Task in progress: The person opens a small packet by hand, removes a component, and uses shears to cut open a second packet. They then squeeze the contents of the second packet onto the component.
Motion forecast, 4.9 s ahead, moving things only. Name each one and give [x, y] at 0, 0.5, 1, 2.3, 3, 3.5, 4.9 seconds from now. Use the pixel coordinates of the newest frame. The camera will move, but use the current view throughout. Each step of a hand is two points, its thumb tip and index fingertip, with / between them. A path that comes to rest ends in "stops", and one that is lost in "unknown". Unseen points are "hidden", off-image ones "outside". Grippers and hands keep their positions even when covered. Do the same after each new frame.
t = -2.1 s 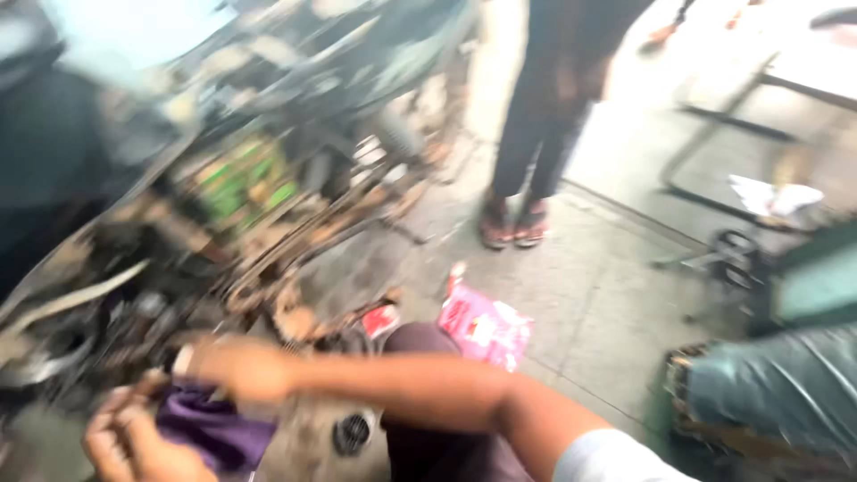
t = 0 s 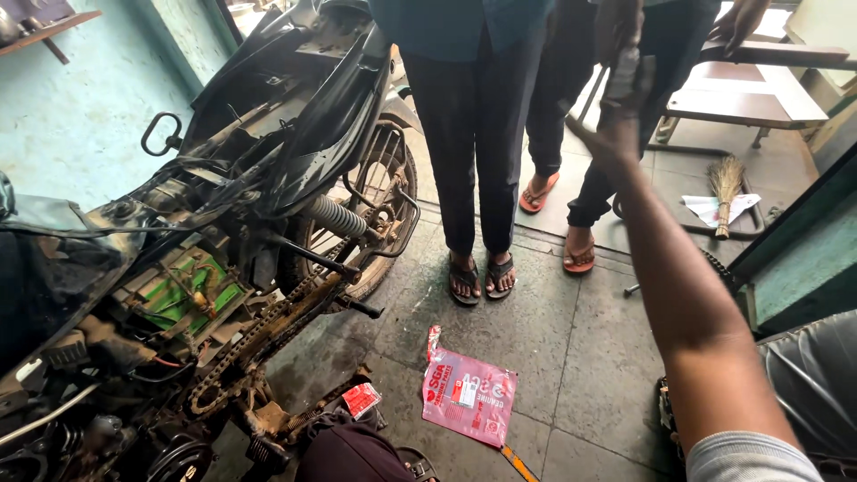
metal T-handle tool: [619, 94] [582, 146] [562, 348] hidden hidden hidden hidden
right hand: [567, 117]/[641, 66] [589, 136]/[599, 134] [560, 334]/[562, 332] [562, 458]/[554, 443] outside outside outside

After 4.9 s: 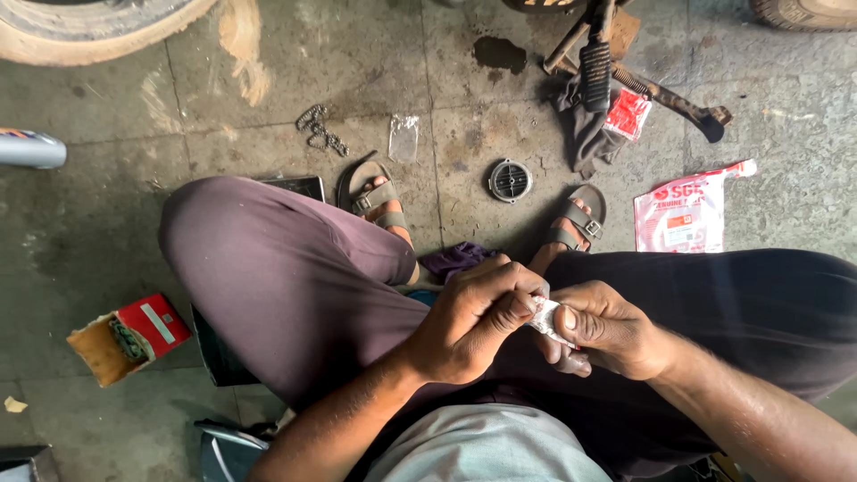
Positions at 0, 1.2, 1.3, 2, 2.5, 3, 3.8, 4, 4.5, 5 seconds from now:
small red and white squeeze packet: [548, 319] [553, 254] [549, 252] [566, 301] [568, 319] [568, 327] [634, 251] [650, 233] [633, 230] [632, 215]
left hand: [535, 304]/[541, 302] [551, 306]/[539, 282] [553, 304]/[538, 280] [567, 314]/[558, 289] [568, 339]/[548, 328] [569, 328]/[544, 340] [474, 266]/[453, 305] [459, 230]/[467, 264] [473, 268]/[471, 257] [511, 218]/[508, 207]
right hand: [569, 312]/[554, 350] [555, 288]/[567, 275] [557, 284]/[568, 266] [569, 316]/[563, 291] [578, 355]/[585, 340] [571, 348]/[571, 336] [669, 307]/[657, 291] [666, 257]/[663, 253] [629, 245]/[603, 238] [630, 234]/[606, 249]

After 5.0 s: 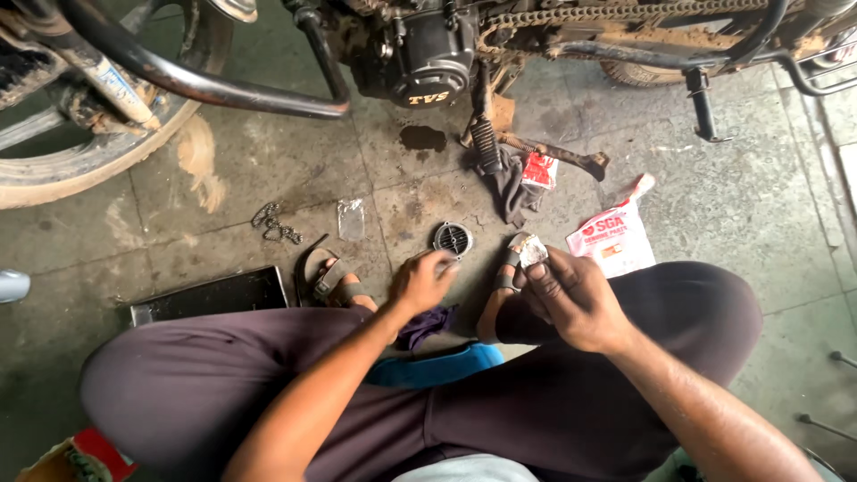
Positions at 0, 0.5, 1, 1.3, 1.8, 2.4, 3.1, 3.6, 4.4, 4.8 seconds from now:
small red and white squeeze packet: [532, 252] [482, 270] [480, 305] [481, 317] [484, 310] [478, 312] [488, 294] [489, 299] [460, 268] [472, 258]
left hand: [455, 267]/[453, 258] [478, 280]/[503, 272] [474, 307]/[484, 303] [475, 317]/[491, 317] [481, 307]/[483, 322] [478, 303]/[465, 315] [478, 295]/[476, 299] [494, 309]/[469, 307] [469, 286]/[456, 279] [457, 265]/[455, 265]
right hand: [532, 268]/[519, 284] [499, 306]/[493, 292] [485, 322]/[476, 290] [489, 329]/[482, 304] [504, 316]/[506, 313] [496, 318]/[497, 314] [509, 292]/[504, 291] [498, 290]/[500, 289] [504, 263]/[506, 259] [503, 261]/[499, 249]

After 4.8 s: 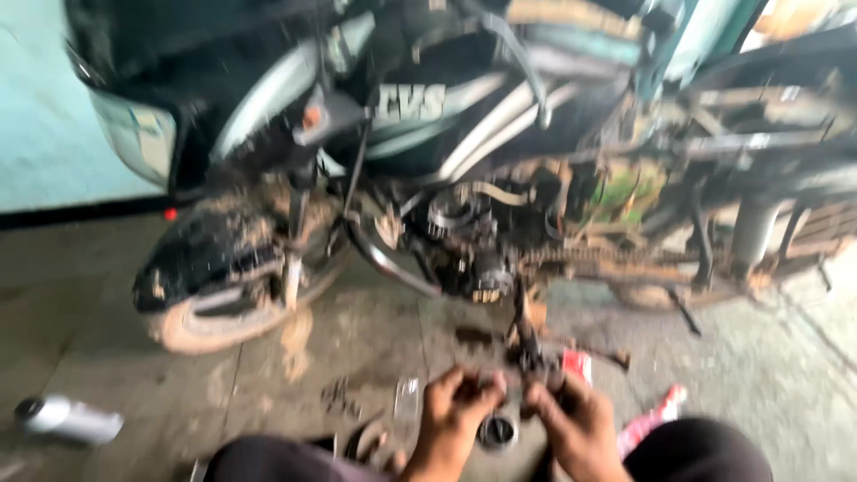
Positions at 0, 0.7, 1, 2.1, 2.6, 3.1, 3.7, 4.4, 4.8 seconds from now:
small red and white squeeze packet: [509, 388] [497, 402] [492, 407] [507, 441] [495, 423] [490, 414] [487, 424] [499, 419] [495, 418]
left hand: [499, 386]/[498, 390] [506, 421]/[502, 396] [498, 425]/[499, 401] [500, 443]/[500, 431] [486, 426]/[486, 414] [492, 416]/[481, 388] [497, 429]/[500, 422] [488, 422]/[496, 419] [482, 414]/[481, 397]
right hand: [530, 394]/[528, 389] [532, 405]/[528, 429] [524, 415]/[509, 428] [531, 449]/[538, 418] [516, 426]/[516, 419] [516, 442]/[513, 439] [525, 433]/[515, 428] [531, 430]/[527, 445] [520, 438]/[514, 437]

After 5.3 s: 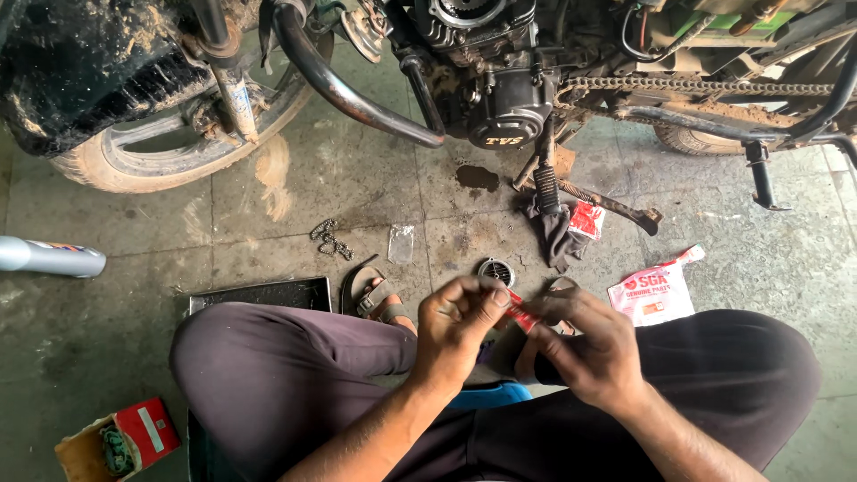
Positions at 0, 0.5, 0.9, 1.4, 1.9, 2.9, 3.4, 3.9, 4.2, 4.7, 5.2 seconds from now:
small red and white squeeze packet: [517, 311] [533, 327] [519, 335] [521, 338] [528, 321] [191, 299] outside outside outside [325, 303] [379, 352]
large brass-handled shears: hidden hidden hidden hidden hidden hidden hidden hidden outside [414, 371] [463, 438]
left hand: [501, 297]/[505, 291] [526, 332]/[523, 316] [509, 338]/[506, 329] [514, 338]/[513, 329] [524, 336]/[535, 298] [203, 297]/[200, 290] outside outside outside [308, 315]/[339, 342] [369, 342]/[381, 393]
right hand: [531, 335]/[533, 312] [538, 334]/[545, 319] [528, 351]/[533, 330] [525, 352]/[535, 332] [540, 331]/[540, 322] [488, 197]/[490, 197] [563, 148]/[560, 144] unknown

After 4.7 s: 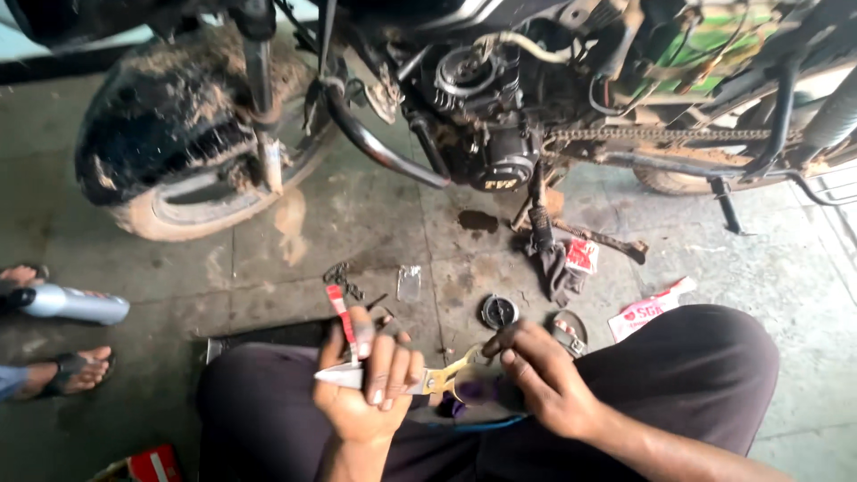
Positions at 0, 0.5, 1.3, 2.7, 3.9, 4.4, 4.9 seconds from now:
small red and white squeeze packet: [343, 319] [392, 358] [404, 292] [418, 309] [432, 311] stops
large brass-handled shears: [422, 382] [470, 442] [537, 417] [528, 427] [542, 428] [533, 427] [557, 421]
left hand: [328, 330]/[355, 353] [383, 349]/[394, 395] [411, 309]/[422, 300] [434, 321]/[451, 325] [447, 325]/[457, 329] [456, 331]/[464, 329] [451, 331]/[451, 338]
right hand: [502, 357]/[488, 354] [524, 470]/[495, 462] [563, 461]/[543, 461] [562, 473]/[538, 478] [546, 471]/outside [537, 463]/[546, 473] [555, 459]/[578, 468]

